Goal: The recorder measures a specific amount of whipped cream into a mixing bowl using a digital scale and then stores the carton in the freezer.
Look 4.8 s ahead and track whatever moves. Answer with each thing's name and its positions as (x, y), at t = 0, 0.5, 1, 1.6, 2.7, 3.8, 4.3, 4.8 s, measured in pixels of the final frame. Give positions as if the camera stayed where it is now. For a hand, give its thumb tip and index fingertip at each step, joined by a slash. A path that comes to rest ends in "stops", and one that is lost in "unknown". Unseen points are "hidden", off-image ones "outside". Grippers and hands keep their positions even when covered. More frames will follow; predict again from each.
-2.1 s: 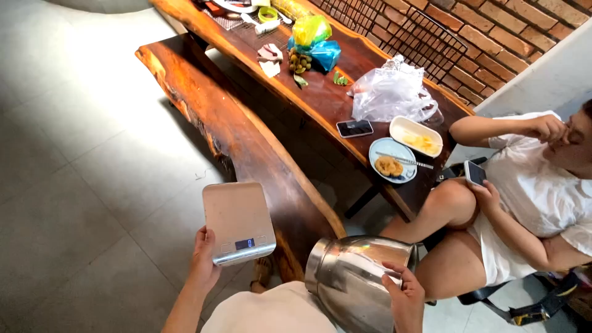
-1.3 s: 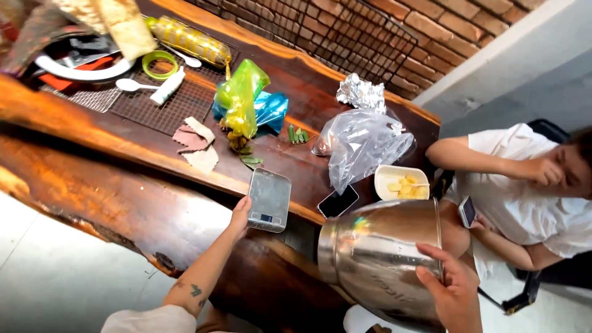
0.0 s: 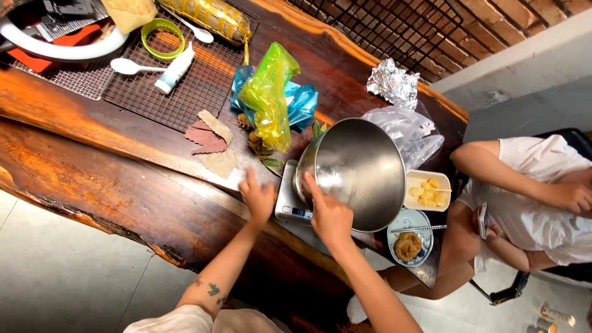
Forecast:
stainless steel mixing bowl: (352, 175) (352, 182) (352, 183) (344, 178) (341, 179) (244, 232) outside outside
green food box in a yellow plastic bag: (268, 94) (269, 84) (196, 90) (180, 113) stops
blue plastic bag: (295, 102) (295, 102) (295, 102) (268, 98) (291, 78) (261, 128) stops
blue and red whipping cream carton: hidden hidden (276, 91) (276, 91) (291, 83) (270, 122) stops
left hand: (271, 183)/(252, 166) (252, 92)/(248, 89) (171, 85)/(173, 83) (285, 120)/(292, 114) (271, 83)/(271, 59) (182, 261)/(181, 254) outside unknown
right hand: (317, 200)/(305, 175) (314, 204)/(305, 177) (317, 209)/(314, 176) (308, 211)/(308, 192) (368, 255)/(373, 247) (310, 287)/(344, 245) outside outside

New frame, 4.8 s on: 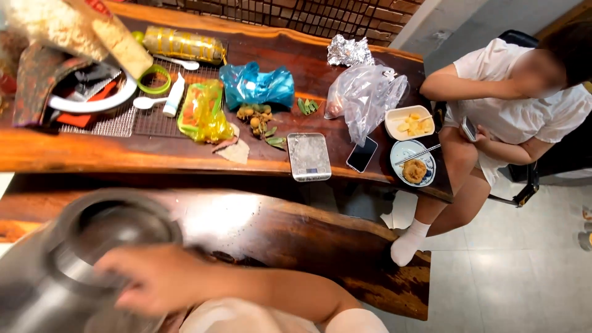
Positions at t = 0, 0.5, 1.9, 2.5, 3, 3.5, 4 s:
stainless steel mixing bowl: (88, 268) (280, 148) (332, 124) stops
blue plastic bag: (257, 87) (257, 87) (257, 87) (255, 100) (255, 95) (257, 95) (261, 33)
blue and red whipping cream carton: (264, 93) (264, 93) (264, 93) (256, 107) (256, 104) (260, 105) (255, 50)
right hand: (133, 301)/(108, 270) (324, 184)/(323, 181) (308, 223)/(313, 219) (288, 218)/(294, 207) (313, 264)/(323, 242) unknown

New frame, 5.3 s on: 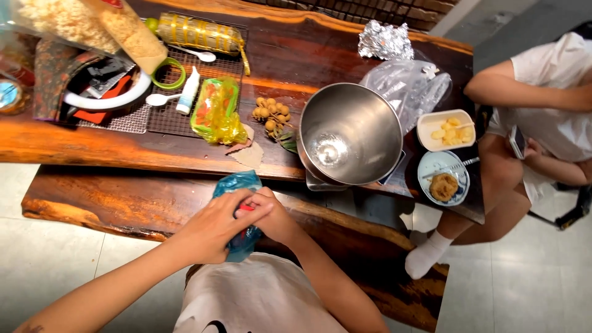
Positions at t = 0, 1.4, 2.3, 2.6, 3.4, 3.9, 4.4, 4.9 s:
blue plastic bag: (238, 213) (208, 140) (211, 163) (205, 143) (243, 48) stops
blue and red whipping cream carton: (244, 212) (217, 135) (209, 145) (244, 170) (318, 214) (243, 144) (228, 137) (234, 147)
left hand: (220, 247)/(266, 209) (201, 159)/(196, 114) (189, 149)/(197, 145) (216, 132)/(217, 132) (282, 140)/(287, 112) (233, 160)/(237, 148) (219, 142)/(221, 140) (233, 158)/(228, 124)
right hand: (240, 221)/(245, 208) (229, 141)/(231, 122) (218, 165)/(218, 141) (277, 192)/(297, 175) (316, 233)/(334, 218) (240, 156)/(252, 151) (232, 150)/(238, 144) (241, 152)/(245, 133)

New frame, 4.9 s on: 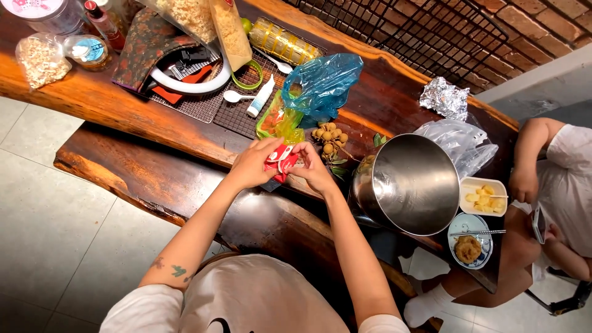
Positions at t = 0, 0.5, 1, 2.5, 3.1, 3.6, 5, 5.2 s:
blue and red whipping cream carton: (280, 163) (277, 162) (274, 166) (284, 206) (306, 240) (337, 247) (442, 255) (447, 254)
left hand: (276, 173)/(281, 140) (280, 177)/(283, 146) (280, 176)/(276, 147) (286, 198)/(283, 197) (306, 241)/(311, 227) (329, 252)/(320, 254) (453, 272)/(426, 242) (455, 261)/(428, 241)
right hand: (283, 169)/(292, 152) (281, 160)/(286, 146) (279, 160)/(288, 152) (301, 243)/(301, 226) (310, 239)/(313, 246) (347, 248)/(350, 260) (452, 256)/(447, 245) (448, 247)/(448, 243)

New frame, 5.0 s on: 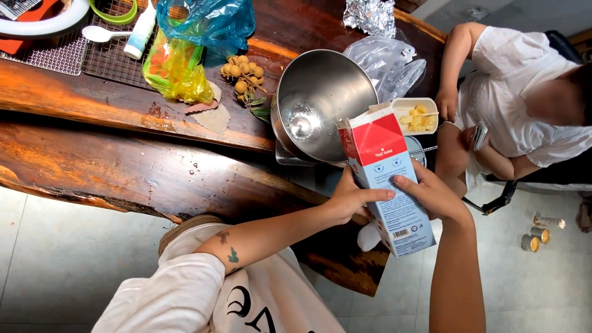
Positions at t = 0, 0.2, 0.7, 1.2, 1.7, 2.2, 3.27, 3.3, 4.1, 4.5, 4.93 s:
blue and red whipping cream carton: (388, 180) (392, 179) (398, 176) (394, 175) (397, 169) (393, 164) (404, 150) (405, 149) (408, 94) (390, 89) (383, 85)
left hand: (398, 194)/(372, 171) (399, 184)/(374, 170) (395, 173)/(379, 169) (390, 169)/(379, 165) (385, 167)/(386, 160) (378, 151)/(380, 163) (336, 143)/(390, 83) (336, 143)/(384, 89) (356, 127)/(365, 81) (342, 128)/(345, 86) (337, 126)/(337, 88)
right hand: (396, 179)/(392, 170) (392, 172)/(393, 168) (387, 163)/(391, 161) (380, 161)/(386, 160) (441, 160)/(426, 137) (372, 201)/(378, 180) (401, 165)/(399, 181) (400, 163)/(399, 180) (345, 134)/(371, 109) (335, 125)/(358, 106) (329, 124)/(351, 105)

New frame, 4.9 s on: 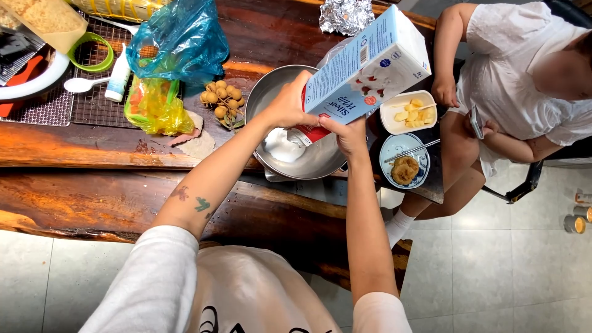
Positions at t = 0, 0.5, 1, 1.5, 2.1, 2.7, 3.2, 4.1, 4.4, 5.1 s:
blue and red whipping cream carton: (363, 74) (356, 68) (355, 68) (360, 67) (361, 67) (364, 68) (363, 68) (363, 67) (362, 65) (355, 65)
left hand: (322, 124)/(317, 85) (321, 123)/(312, 85) (322, 123)/(311, 83) (318, 121)/(314, 78) (323, 123)/(315, 79) (323, 122)/(315, 80) (322, 122)/(314, 81) (323, 121)/(313, 79) (325, 121)/(314, 77) (332, 120)/(310, 75)
right hand: (315, 124)/(334, 100) (315, 123)/(337, 93) (315, 123)/(342, 90) (324, 119)/(344, 87) (325, 120)/(343, 89) (326, 120)/(340, 92) (324, 120)/(340, 91) (326, 120)/(342, 89) (325, 119)/(339, 92) (317, 119)/(337, 88)

